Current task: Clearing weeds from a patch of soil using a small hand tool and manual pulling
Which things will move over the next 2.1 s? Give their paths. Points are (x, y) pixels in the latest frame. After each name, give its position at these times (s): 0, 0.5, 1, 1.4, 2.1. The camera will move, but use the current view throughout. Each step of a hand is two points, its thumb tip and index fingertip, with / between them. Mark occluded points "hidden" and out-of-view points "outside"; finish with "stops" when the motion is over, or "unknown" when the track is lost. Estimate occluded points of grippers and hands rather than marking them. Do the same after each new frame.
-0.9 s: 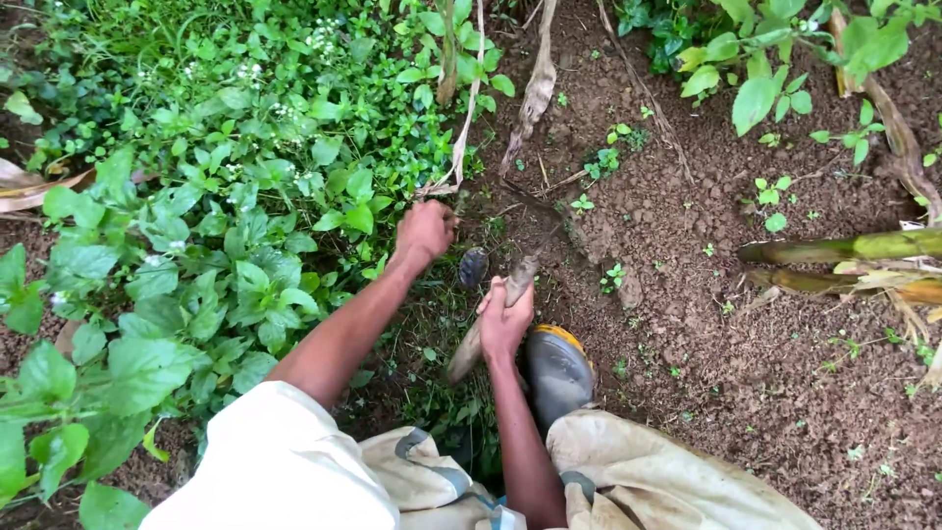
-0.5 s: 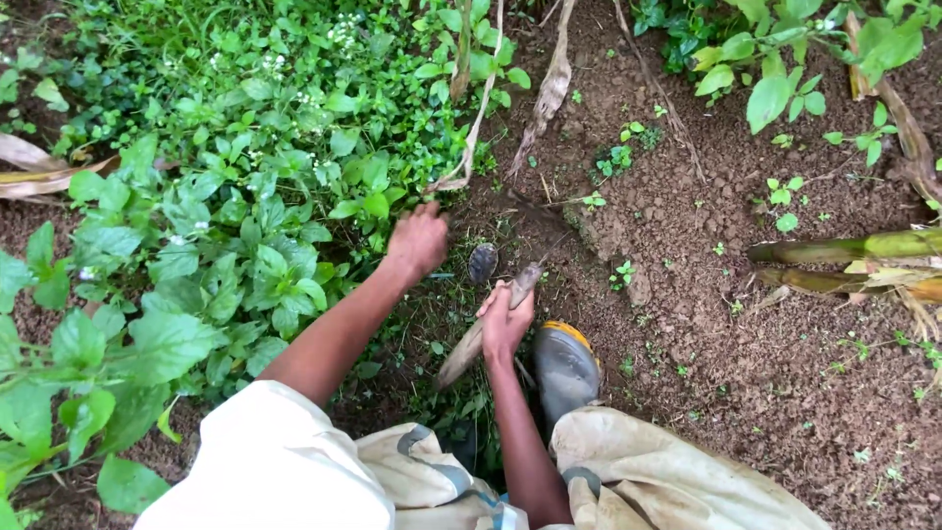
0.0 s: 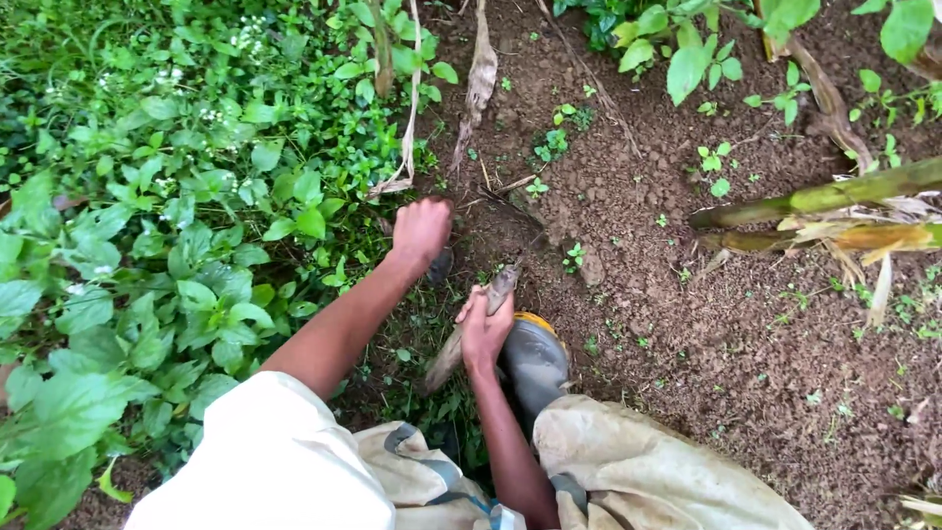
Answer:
small hand hoe with wooden handle: (478, 318) (462, 318) (459, 326) (433, 335) (426, 333)
left hand: (445, 220)/(444, 223) (387, 230)/(390, 238) (423, 263)/(409, 242) (387, 253)/(389, 259) (360, 269)/(364, 275)
right hand: (478, 291)/(478, 292) (458, 293)/(458, 295) (460, 293)/(461, 294) (431, 312)/(431, 317) (431, 291)/(431, 296)

